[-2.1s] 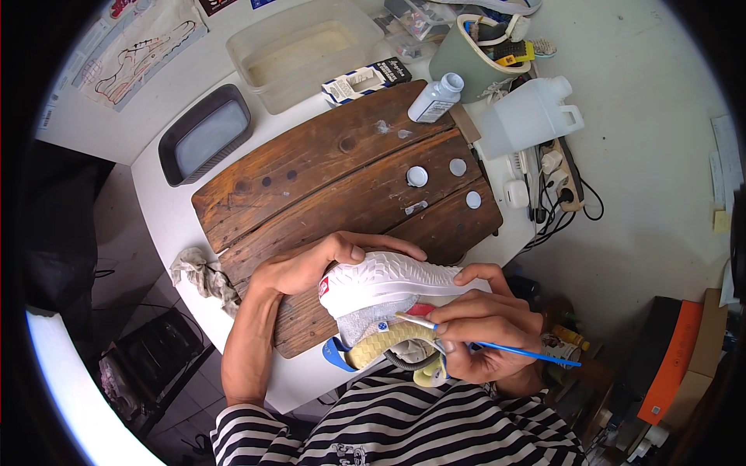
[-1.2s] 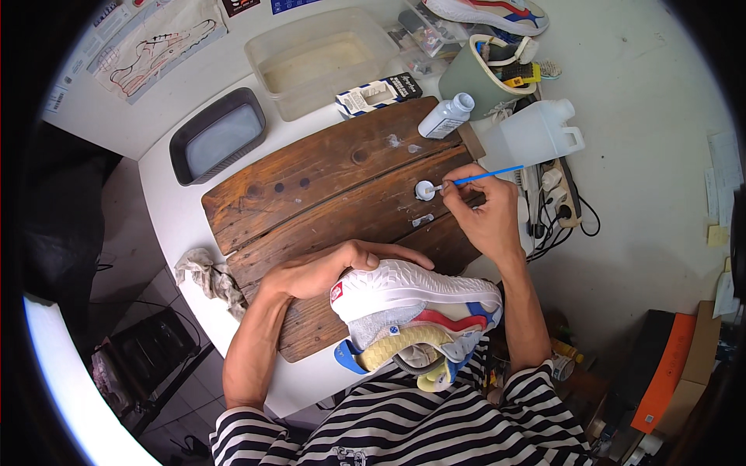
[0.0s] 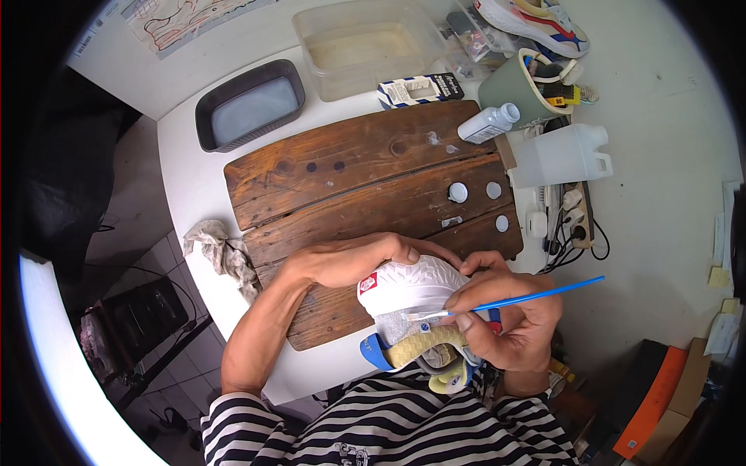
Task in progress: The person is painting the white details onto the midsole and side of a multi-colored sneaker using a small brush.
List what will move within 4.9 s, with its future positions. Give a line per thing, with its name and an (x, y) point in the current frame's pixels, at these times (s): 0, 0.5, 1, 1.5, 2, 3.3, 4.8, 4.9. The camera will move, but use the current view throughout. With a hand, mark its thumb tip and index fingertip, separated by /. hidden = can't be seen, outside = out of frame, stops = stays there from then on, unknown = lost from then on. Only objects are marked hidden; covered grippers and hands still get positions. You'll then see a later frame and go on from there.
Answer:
small blue paintbrush: (508, 301) (503, 300) (514, 300) (505, 304) (511, 199) (520, 311) (500, 318) (502, 315)
right hand: (457, 317)/(460, 306) (455, 319)/(459, 307) (463, 314)/(469, 304) (466, 315)/(469, 305) (484, 201)/(485, 191) (482, 318)/(487, 310) (452, 324)/(458, 316) (456, 322)/(462, 314)

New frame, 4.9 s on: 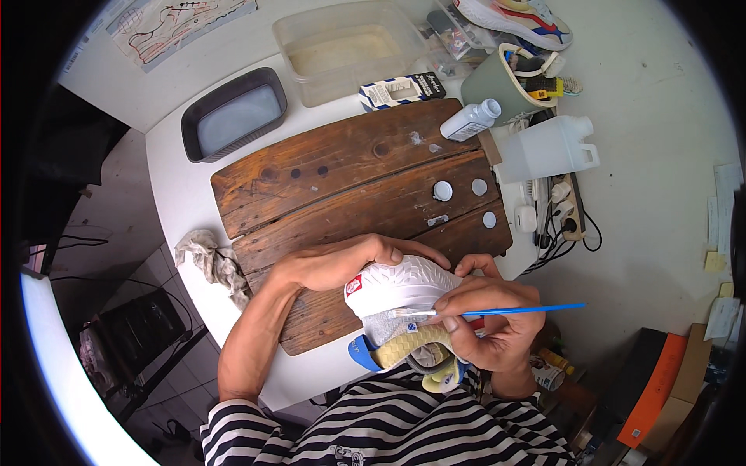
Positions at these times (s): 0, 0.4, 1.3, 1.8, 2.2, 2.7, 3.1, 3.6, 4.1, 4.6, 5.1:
multi-colored sneaker: (410, 320) (412, 320) (410, 315) (408, 315) (410, 318) (409, 318) (428, 323) (460, 335) (479, 292) (505, 275) (434, 278)
small blue paintbrush: (490, 311) (503, 315) (479, 364) (490, 357) (502, 332) (501, 326) (551, 302) (545, 294) (535, 304) (523, 315) (508, 328)
left hand: (395, 259)/(436, 269) (398, 261)/(438, 267) (401, 259)/(437, 266) (395, 257)/(438, 267) (399, 260)/(437, 267) (394, 259)/(436, 269) (403, 269)/(434, 272) (505, 266)/(496, 273) (545, 203)/(515, 217) (466, 87)/(485, 139) (362, 240)/(425, 231)
right hand: (444, 320)/(448, 311) (459, 322)/(464, 313) (433, 340)/(437, 332) (435, 343)/(442, 332) (450, 327)/(456, 320) (457, 323)/(463, 314) (527, 309)/(530, 299) (548, 309)/(528, 262) (534, 352)/(512, 256) (543, 349)/(519, 240) (493, 379)/(499, 251)

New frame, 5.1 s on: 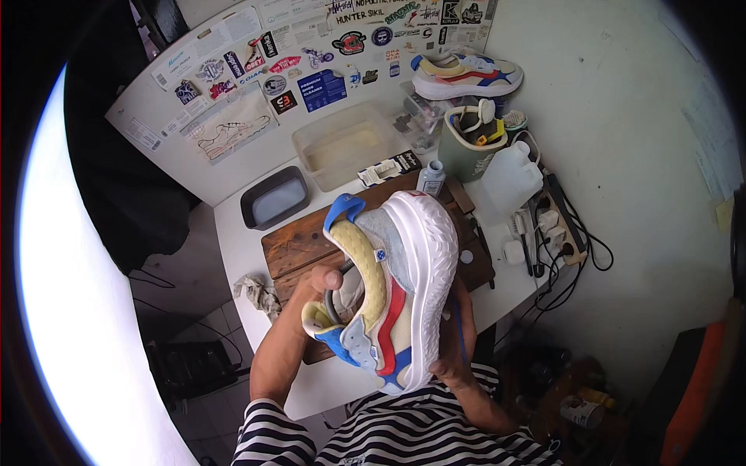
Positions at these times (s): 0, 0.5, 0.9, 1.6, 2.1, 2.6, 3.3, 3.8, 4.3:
multi-colored sneaker: (390, 291) (373, 332) (374, 337) (371, 338) (376, 343) (374, 345) stops
small blue paintbrush: (462, 332) (515, 287) (480, 235) (443, 218) (448, 217) (455, 261) (447, 259) (451, 257) (454, 257)
left hand: (334, 263)/(397, 266) (333, 299)/(381, 293) (335, 305)/(362, 298) (337, 316)/(378, 319) (338, 322)/(385, 322) (338, 324)/(383, 323) (344, 324)/(375, 314) (348, 326)/(362, 311) (340, 326)/(376, 313)
right hand: (438, 369)/(456, 274) (506, 288)/(498, 264) (463, 241)/(456, 235) (428, 230)/(433, 227) (432, 229)/(436, 226) (426, 279)/(428, 269) (411, 278)/(415, 270) stops

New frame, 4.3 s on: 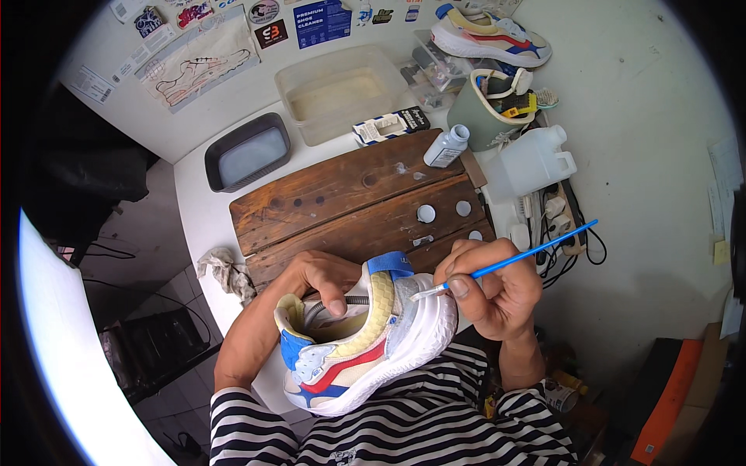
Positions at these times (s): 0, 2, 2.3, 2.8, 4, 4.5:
small blue paintbrush: (505, 262) (525, 289) (469, 199) (468, 197) (494, 342) (497, 340)
left hand: (338, 321)/(371, 296) (337, 321)/(378, 311) (332, 323)/(378, 312) (337, 326)/(382, 312) (337, 326)/(382, 319) (336, 328)/(380, 319)
right hand: (446, 284)/(454, 273) (454, 290)/(464, 281) (446, 205)/(449, 205) (447, 203)/(451, 203) (430, 345)/(443, 330) (434, 339)/(445, 326)

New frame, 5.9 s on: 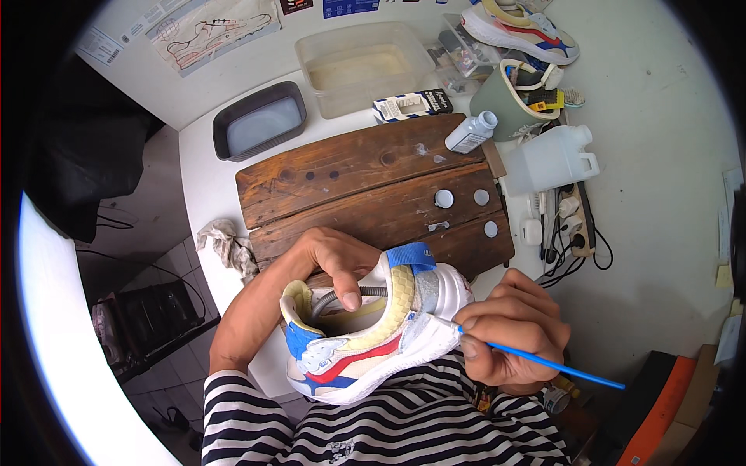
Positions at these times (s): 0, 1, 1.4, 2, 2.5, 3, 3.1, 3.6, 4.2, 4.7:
small blue paintbrush: (520, 353) (515, 196) (484, 185) (537, 223) (523, 285) (520, 289) (520, 289) (524, 302) (524, 316) (536, 305)
left hand: (345, 312)/(388, 305) (343, 317)/(392, 294) (352, 318)/(389, 289) (331, 328)/(387, 303) (361, 323)/(385, 291) (342, 334)/(395, 304) (344, 334)/(394, 304) (366, 331)/(396, 313) (328, 323)/(389, 325) (326, 323)/(393, 327)
right hand: (454, 339)/(469, 325) (490, 198)/(486, 189) (464, 195)/(468, 189) (518, 223)/(514, 214) (479, 303)/(481, 292) (474, 307)/(477, 294) (470, 309)/(474, 297) (469, 316)/(477, 304) (465, 324)/(474, 314) (475, 315)/(486, 306)

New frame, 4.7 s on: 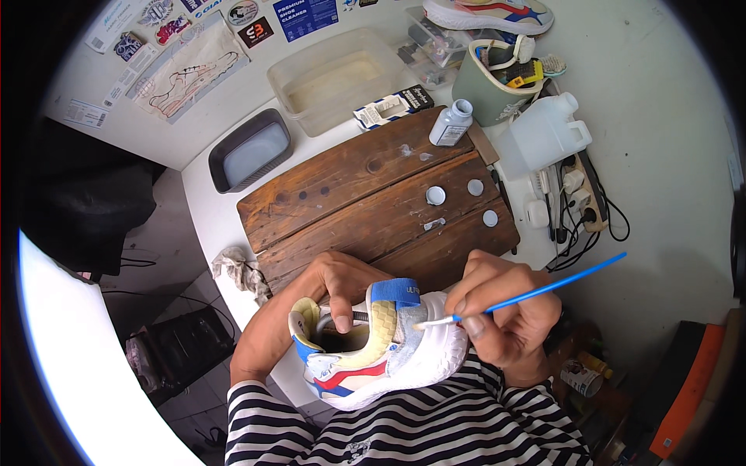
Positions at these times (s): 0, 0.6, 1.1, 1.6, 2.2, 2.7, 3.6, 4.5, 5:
multi-colored sneaker: (378, 346) (380, 345) (382, 344) (381, 345) (381, 346) (380, 346) (381, 346) (388, 350) (381, 320)
small blue paintbrush: (521, 297) (518, 198) (469, 176) (512, 244) (501, 267) (506, 254) (509, 257) (548, 253) (512, 284)
left hand: (331, 333)/(402, 329) (328, 333)/(395, 329) (340, 334)/(405, 317) (336, 337)/(403, 327) (339, 338)/(406, 322) (338, 342)/(405, 326) (359, 340)/(405, 319) (359, 356)/(409, 311) (367, 354)/(395, 295)
right hand: (458, 314)/(464, 304) (479, 210)/(479, 207) (450, 189)/(453, 185) (488, 266)/(484, 256) (468, 295)/(465, 283) (469, 289)/(462, 278) (464, 292)/(462, 279) (544, 269)/(533, 245) (464, 385)/(509, 269)

